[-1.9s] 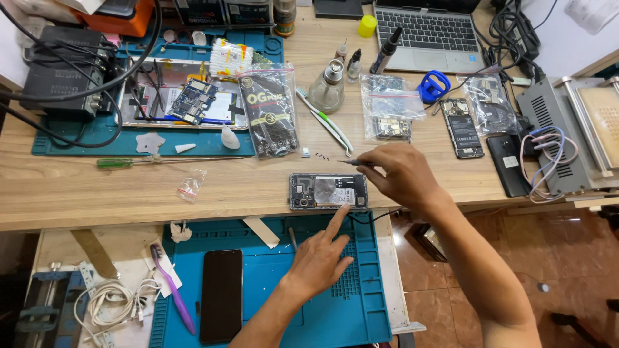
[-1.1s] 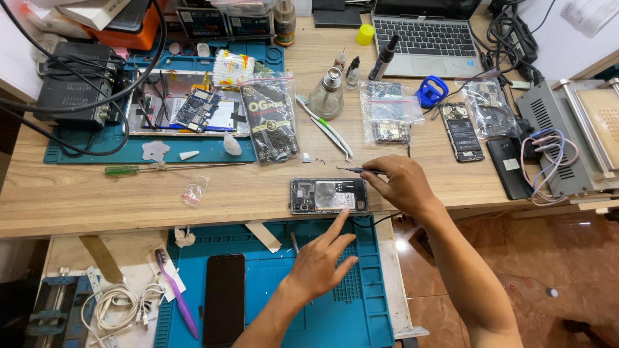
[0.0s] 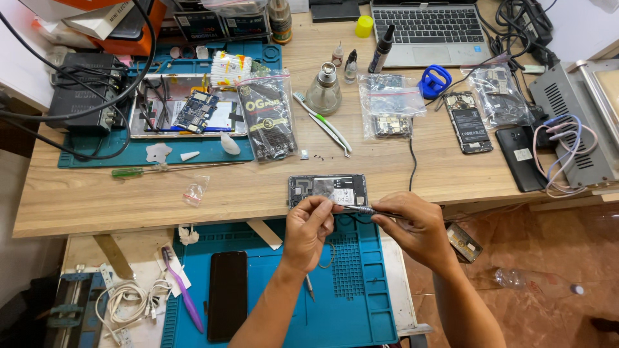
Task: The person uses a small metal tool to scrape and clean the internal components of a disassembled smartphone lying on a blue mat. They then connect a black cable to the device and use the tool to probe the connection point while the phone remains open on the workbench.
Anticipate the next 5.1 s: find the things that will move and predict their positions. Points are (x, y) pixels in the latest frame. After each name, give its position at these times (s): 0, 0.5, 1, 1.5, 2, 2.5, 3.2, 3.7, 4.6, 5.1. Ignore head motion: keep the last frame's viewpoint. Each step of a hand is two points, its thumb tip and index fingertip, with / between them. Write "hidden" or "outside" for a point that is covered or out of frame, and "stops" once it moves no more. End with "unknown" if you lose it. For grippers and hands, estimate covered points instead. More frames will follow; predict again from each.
small metal precision screwdriver: (372, 211) (368, 212) (394, 185) (381, 185) (367, 183) (363, 180) (363, 180) (368, 177) (361, 197) (361, 212)
left hand: (328, 202)/(332, 204) (333, 207)/(337, 209) (371, 237)/(364, 208) (365, 236)/(361, 208) (364, 236)/(361, 209) (362, 236)/(361, 208) (362, 237)/(361, 208) (362, 237)/(361, 209) (323, 207)/(328, 202) (324, 208)/(328, 207)
right hand: (375, 214)/(371, 206) (376, 220)/(372, 214) (392, 188)/(391, 180) (377, 188)/(380, 183) (364, 182)/(371, 174) (361, 175)/(380, 176) (364, 183)/(371, 173) (368, 178)/(370, 177) (364, 201)/(358, 193) (366, 216)/(359, 208)

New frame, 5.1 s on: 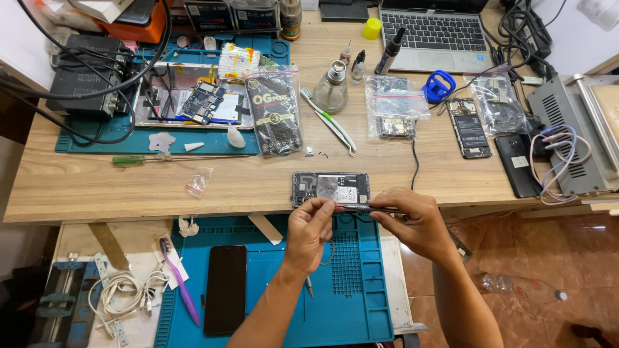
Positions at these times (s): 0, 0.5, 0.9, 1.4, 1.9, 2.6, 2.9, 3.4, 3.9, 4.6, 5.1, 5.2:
small metal precision screwdriver: (369, 208) (373, 210) (376, 213) (402, 189) (394, 190) (380, 189) (376, 187) (384, 185) stops
left hand: (331, 203)/(335, 202) (334, 206)/(337, 202) (347, 215)/(348, 212) (374, 243)/(369, 217) (371, 245)/(366, 222) stops
right hand: (374, 212)/(368, 204) (377, 214)/(372, 206) (384, 220)/(381, 217) (401, 194)/(400, 185) (392, 193)/(393, 188) (380, 192)/(388, 183) (374, 184)/(395, 182) (380, 191)/(387, 178) (382, 193)/(381, 179) (385, 187)/(389, 179) (389, 188)/(396, 180) (389, 188)/(398, 183)

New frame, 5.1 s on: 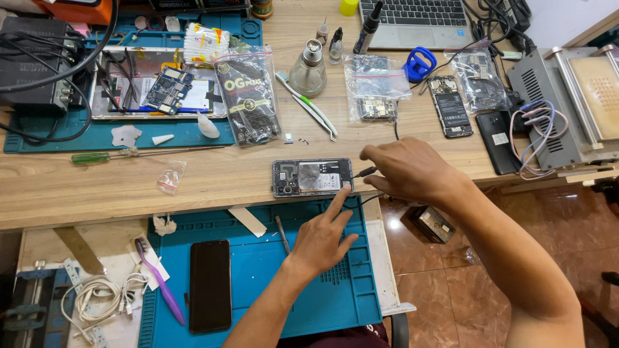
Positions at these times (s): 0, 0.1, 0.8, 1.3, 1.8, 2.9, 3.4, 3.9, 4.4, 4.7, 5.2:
small metal precision screwdriver: (368, 171) (367, 173) (341, 153) (336, 149) (350, 152) (355, 153) (363, 185) (370, 192) (371, 190) (378, 186) (369, 189)
left hand: (356, 233)/(351, 213) (356, 233)/(351, 213) (354, 235)/(349, 214) (353, 235)/(348, 215) (353, 216)/(348, 200) (334, 179)/(306, 137) (319, 173)/(327, 171) (327, 179)/(329, 179) (331, 182)/(332, 182) (330, 189)/(335, 179) (345, 215)/(337, 209)
right hand: (371, 173)/(378, 164) (371, 173)/(380, 168) (343, 156)/(339, 152) (336, 152)/(334, 147) (350, 154)/(348, 150) (355, 156)/(351, 149) (366, 187)/(360, 179) (375, 195)/(372, 187) (372, 196)/(372, 187) (378, 192)/(376, 184) (370, 193)/(371, 187)

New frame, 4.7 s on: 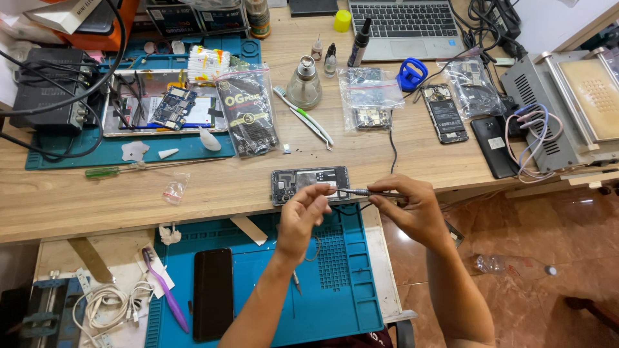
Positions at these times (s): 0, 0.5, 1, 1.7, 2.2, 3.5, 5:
small metal precision screwdriver: (368, 192) (363, 195) (353, 197) (344, 193) (351, 192) (346, 194) (343, 192)
left hand: (324, 196)/(329, 187) (341, 222)/(333, 216) (340, 222)/(333, 218) (338, 223)/(331, 220) (338, 242)/(330, 225) (339, 241)/(330, 230) (300, 199)/(307, 190)
right hand: (369, 198)/(367, 190) (364, 199)/(365, 194) (358, 199)/(359, 196) (344, 189)/(357, 188) (351, 200)/(353, 183) (352, 193)/(364, 187) (347, 196)/(339, 187)

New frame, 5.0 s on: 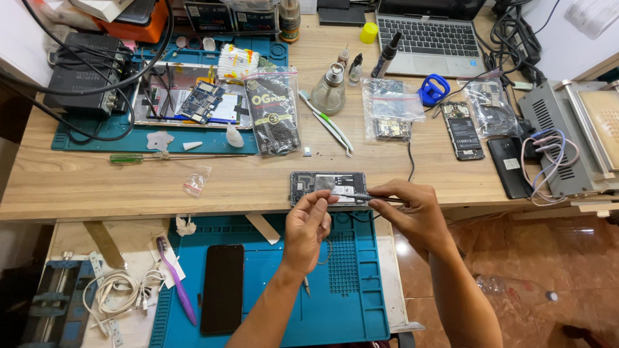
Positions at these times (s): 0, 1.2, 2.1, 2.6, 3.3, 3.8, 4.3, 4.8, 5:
small metal precision screwdriver: (368, 197) (371, 208) (388, 198) (400, 197) (390, 200) (380, 202) stops
left hand: (322, 200)/(329, 193) (332, 207)/(334, 204) (327, 208)/(336, 198) (366, 233)/(366, 210) (362, 231)/(357, 218) (363, 231)/(358, 219) (361, 235)/(355, 223) stops
right hand: (371, 201)/(365, 191) (374, 211)/(368, 202) (389, 203)/(388, 192) (400, 201)/(399, 194) (391, 206)/(391, 199) (381, 200)/(392, 202) (380, 196)/(394, 195) (380, 209)/(384, 190) (380, 197)/(394, 195)

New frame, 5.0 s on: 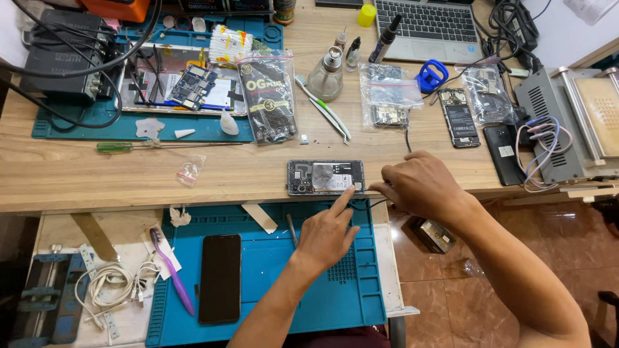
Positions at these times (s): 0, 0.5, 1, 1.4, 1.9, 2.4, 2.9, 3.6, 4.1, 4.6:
small metal precision screwdriver: (378, 188) (381, 186) (382, 184) (381, 186) (365, 149) (358, 146) (372, 186) (376, 193) stops
left hand: (357, 226)/(351, 213) (357, 225)/(351, 213) (358, 223)/(352, 211) (359, 225)/(352, 213) (360, 224)/(354, 212) (359, 211)/(360, 202) (329, 191)/(334, 186) (335, 198)/(330, 187) (338, 200)/(325, 183) (339, 203)/(325, 184)
right hand: (379, 185)/(392, 183) (380, 192)/(387, 179) (379, 194)/(386, 175) (384, 189)/(392, 184) (364, 151)/(362, 146) (359, 149)/(356, 144) (374, 189)/(366, 181) (380, 197)/(374, 189) (380, 199)/(374, 192) (382, 201)/(379, 195)

